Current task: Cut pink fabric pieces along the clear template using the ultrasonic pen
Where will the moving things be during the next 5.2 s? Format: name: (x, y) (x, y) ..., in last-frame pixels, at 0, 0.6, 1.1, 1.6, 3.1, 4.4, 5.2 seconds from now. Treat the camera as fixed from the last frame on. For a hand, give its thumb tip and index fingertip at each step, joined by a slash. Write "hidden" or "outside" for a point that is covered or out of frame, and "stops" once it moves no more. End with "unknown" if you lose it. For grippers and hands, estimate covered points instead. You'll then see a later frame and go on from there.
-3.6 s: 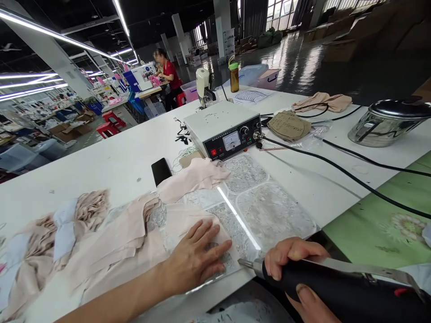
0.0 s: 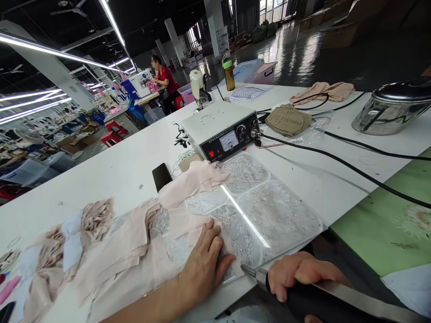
black ultrasonic cutting pen: (333, 303) (313, 266) (309, 257) (307, 256) (309, 264) (293, 261) (277, 261)
left hand: (230, 255)/(226, 248) (232, 257)/(225, 249) (232, 258)/(226, 249) (231, 256)/(226, 249) (230, 259)/(226, 242) (233, 263)/(227, 242) (235, 264)/(228, 242)
right hand: (305, 303)/(302, 289) (281, 252)/(283, 243) (278, 245)/(280, 238) (279, 246)/(276, 236) (275, 247)/(275, 238) (281, 254)/(281, 244) (272, 260)/(270, 248)

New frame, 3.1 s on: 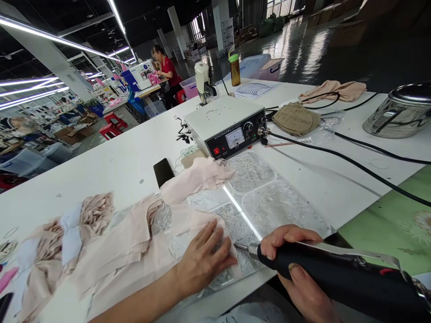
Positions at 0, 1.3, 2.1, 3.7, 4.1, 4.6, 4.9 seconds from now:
black ultrasonic cutting pen: (330, 273) (312, 269) (294, 268) (316, 273) (310, 268) (305, 257) (300, 254)
right hand: (291, 253)/(290, 243) (298, 261)/(297, 250) (288, 267)/(286, 253) (278, 260)/(281, 256) (272, 255)/(275, 254) (270, 244)/(272, 241) (262, 242)/(264, 240)

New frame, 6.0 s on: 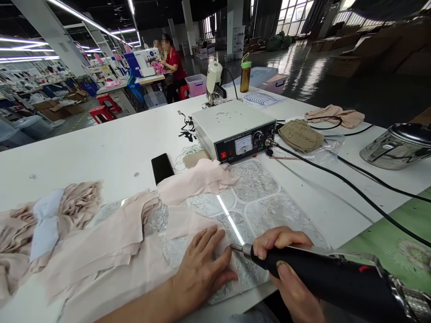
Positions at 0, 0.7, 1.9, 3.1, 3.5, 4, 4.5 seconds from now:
black ultrasonic cutting pen: (317, 271) (296, 260) (292, 254) (346, 316) (359, 305) (395, 320) (419, 321)
sheer pink fabric piece: (162, 257) (161, 262) (162, 261) (179, 264) (185, 249) (184, 272) (200, 262)
left hand: (237, 274)/(231, 250) (240, 278)/(231, 252) (240, 280)/(231, 252) (220, 231)/(219, 232) (215, 217)/(215, 211) (231, 250)/(239, 245) (240, 229)/(241, 232)
right hand: (276, 255)/(278, 252) (273, 248)/(275, 242) (269, 242)/(271, 236) (312, 295)/(308, 283) (345, 288)/(342, 277) (358, 297)/(351, 276) (361, 286)/(359, 269)

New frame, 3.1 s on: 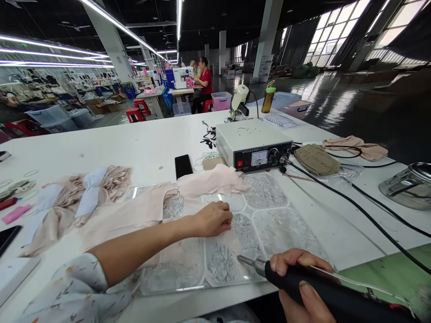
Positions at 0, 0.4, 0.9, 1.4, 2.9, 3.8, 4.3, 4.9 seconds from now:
black ultrasonic cutting pen: (330, 292) (346, 294) (376, 312) (398, 317) (367, 296) (348, 285) (346, 279) (348, 277)
sheer pink fabric piece: (189, 246) (195, 235) (194, 251) (208, 247) (209, 246) (207, 252) stops
left hand: (227, 227)/(227, 228) (226, 214)/(225, 209) (236, 244)/(244, 242) (246, 229)/(247, 231) (248, 241)/(255, 243) (245, 243)/(256, 248) stops
right hand: (305, 275)/(303, 266) (335, 280)/(334, 271) (347, 291)/(344, 274) (351, 285)/(351, 270) (349, 282)/(347, 271) (352, 280)/(347, 270) (342, 274)/(342, 270) (337, 266)/(338, 267)

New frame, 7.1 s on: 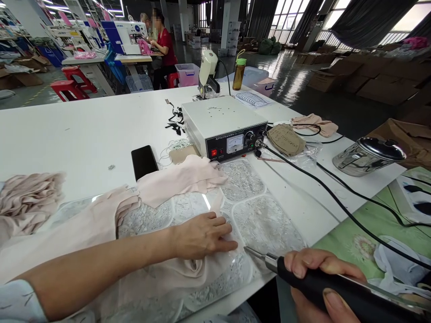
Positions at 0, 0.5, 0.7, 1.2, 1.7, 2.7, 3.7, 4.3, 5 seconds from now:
black ultrasonic cutting pen: (340, 291) (328, 281) (326, 280) (329, 279) (331, 284) (321, 272) (316, 269) (312, 265) (308, 258)
right hand: (334, 286)/(329, 279) (314, 271)/(313, 264) (312, 271)/(311, 266) (322, 269)/(319, 264) (323, 277)/(320, 271) (304, 259)/(305, 253) (302, 260)/(303, 252) (295, 252)/(295, 247) (281, 245)/(284, 238)

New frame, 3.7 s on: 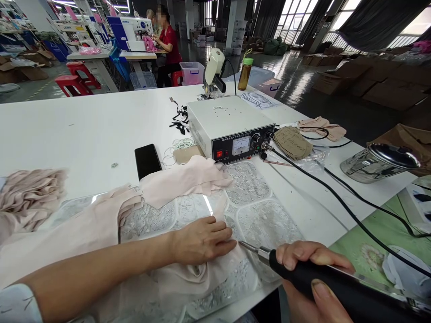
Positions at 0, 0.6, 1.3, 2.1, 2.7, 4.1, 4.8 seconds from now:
black ultrasonic cutting pen: (333, 284) (329, 281) (324, 273) (357, 317) outside hidden (328, 307)
sheer pink fabric piece: (187, 275) (187, 276) (187, 276) (183, 298) (191, 300) stops
left hand: (226, 247)/(235, 244) (227, 247)/(234, 244) (226, 247)/(233, 244) (216, 272)/(224, 264) (220, 270)/(228, 261) (221, 269)/(231, 259) (222, 269)/(232, 258)
right hand: (317, 274)/(317, 264) (309, 265)/(309, 259) (293, 256)/(297, 248) (324, 294)/(321, 287) (340, 313)/(330, 299) unknown

